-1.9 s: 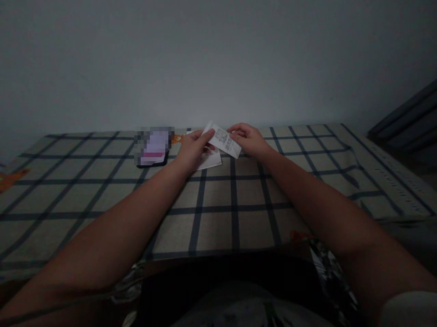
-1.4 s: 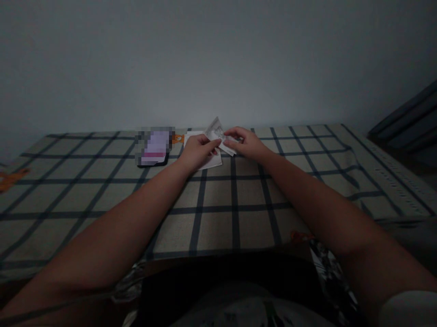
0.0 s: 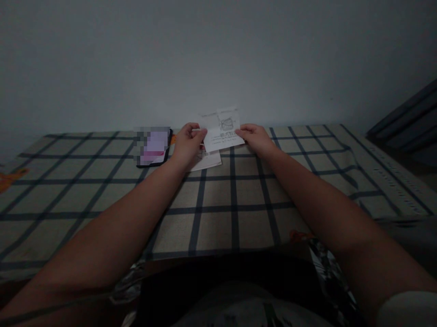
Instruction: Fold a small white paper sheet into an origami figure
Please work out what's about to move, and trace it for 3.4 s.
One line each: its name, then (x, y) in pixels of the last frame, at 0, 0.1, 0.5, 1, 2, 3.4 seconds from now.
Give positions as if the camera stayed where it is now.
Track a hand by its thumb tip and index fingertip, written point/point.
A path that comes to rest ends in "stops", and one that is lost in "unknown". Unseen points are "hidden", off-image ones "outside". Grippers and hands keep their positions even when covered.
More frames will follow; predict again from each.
small white printed paper sheet: (221, 130) (222, 128) (219, 131) (220, 126) (223, 127) (225, 151)
left hand: (209, 131)/(200, 130) (208, 131)/(200, 129) (205, 133)/(203, 126) (202, 131)/(203, 126) (213, 138)/(205, 125) (227, 146)/(225, 151)

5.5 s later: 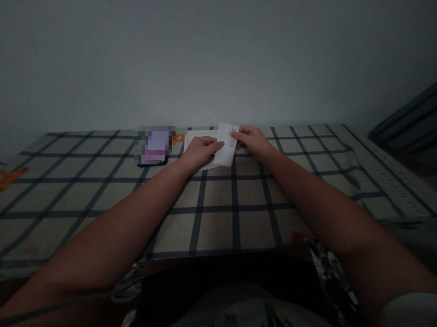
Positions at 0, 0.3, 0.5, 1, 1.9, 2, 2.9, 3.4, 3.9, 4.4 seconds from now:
small white printed paper sheet: (226, 144) (226, 145) (226, 145) (225, 143) (227, 145) (227, 145) (225, 140) (223, 134) (223, 139) (223, 135)
right hand: (229, 134)/(237, 139) (230, 134)/(236, 138) (230, 134)/(236, 138) (228, 130)/(238, 137) (234, 125)/(239, 137) (234, 126)/(239, 137) (228, 132)/(236, 139) (227, 131)/(232, 140) (226, 136)/(232, 143) (226, 135)/(232, 142)

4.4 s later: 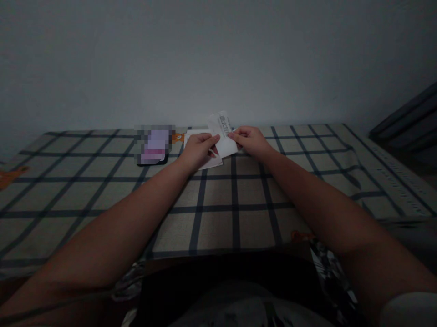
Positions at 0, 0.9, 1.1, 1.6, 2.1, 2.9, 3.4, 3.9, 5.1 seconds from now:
small white printed paper sheet: (223, 134) (221, 132) (219, 130) (217, 130) (218, 129) (219, 143) stops
left hand: (221, 136)/(217, 146) (220, 132)/(216, 144) (218, 131)/(215, 144) (216, 129)/(214, 142) (216, 130)/(213, 142) (224, 142)/(222, 142) stops
right hand: (226, 134)/(232, 141) (225, 138)/(230, 143) (224, 140)/(230, 143) (224, 141)/(232, 143) (226, 137)/(227, 140) (225, 142)/(228, 141) stops

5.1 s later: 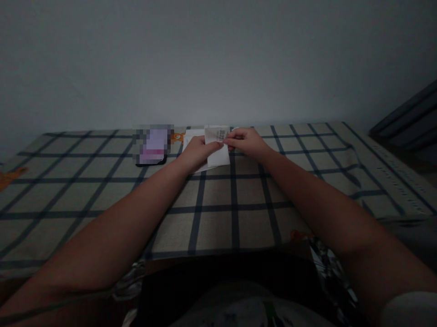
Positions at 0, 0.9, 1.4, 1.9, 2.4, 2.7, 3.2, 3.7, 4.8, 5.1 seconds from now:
small white printed paper sheet: (217, 145) (217, 148) (218, 146) (213, 138) (213, 139) (211, 137) (205, 133) (212, 137) stops
left hand: (224, 144)/(223, 144) (225, 153)/(221, 151) (226, 153)/(223, 150) (225, 139)/(221, 136) (226, 137)/(221, 133) (223, 134)/(218, 133) (217, 129)/(212, 130) (223, 135)/(218, 133) (225, 138)/(219, 134) (224, 139)/(219, 137)
right hand: (222, 142)/(227, 144) (229, 145)/(234, 149) (234, 134)/(232, 136) (223, 142)/(226, 149) (222, 140)/(226, 145) (222, 140)/(226, 144) (224, 143)/(226, 146) (224, 141)/(231, 147) stops

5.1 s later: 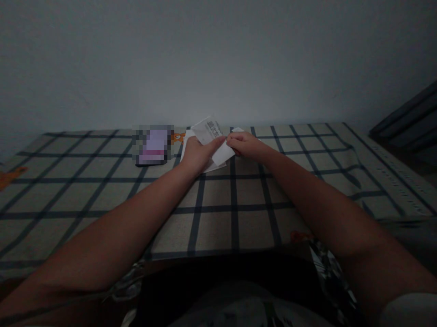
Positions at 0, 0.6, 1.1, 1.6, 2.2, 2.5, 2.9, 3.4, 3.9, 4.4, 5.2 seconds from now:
small white printed paper sheet: (214, 138) (202, 133) (215, 142) (211, 139) (213, 144) (211, 143) (220, 129) (218, 132) (214, 130) (217, 128) (215, 126)
left hand: (224, 139)/(219, 137) (214, 127)/(209, 126) (225, 138)/(220, 135) (223, 135)/(217, 132) (224, 139)/(220, 135) (216, 132)/(214, 130) (215, 127)/(222, 130) (221, 129)/(225, 132) (224, 132)/(220, 135) (216, 133)/(217, 131) (209, 133)/(210, 125)
right hand: (226, 142)/(234, 149) (231, 144)/(237, 150) (227, 141)/(234, 149) (227, 145)/(234, 153) (224, 148)/(229, 152) (222, 145)/(227, 149) (225, 132)/(234, 140) (222, 134)/(227, 141) (221, 142)/(220, 143) (221, 133)/(231, 139) (231, 133)/(227, 128)

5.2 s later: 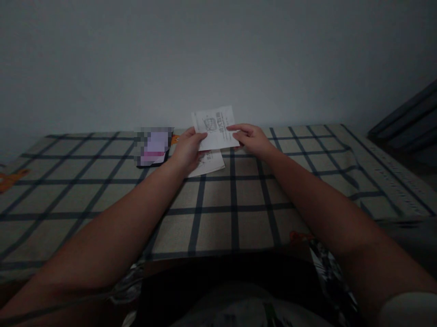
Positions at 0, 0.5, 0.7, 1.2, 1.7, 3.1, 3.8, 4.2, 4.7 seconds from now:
small white printed paper sheet: (215, 128) (216, 127) (223, 124) (223, 122) (223, 124) (222, 132) stops
left hand: (210, 135)/(211, 127) (205, 134)/(209, 130) (202, 131)/(212, 133) (215, 132)/(212, 134) (215, 131)/(212, 134) (219, 140)/(216, 137) (223, 145)/(220, 133) stops
right hand: (231, 135)/(227, 130) (231, 137)/(228, 132) (230, 130)/(236, 135) (231, 129)/(237, 127) (232, 130)/(236, 119) (228, 138)/(234, 139) (224, 136)/(230, 140) (223, 144)/(225, 136) (224, 145)/(225, 136)

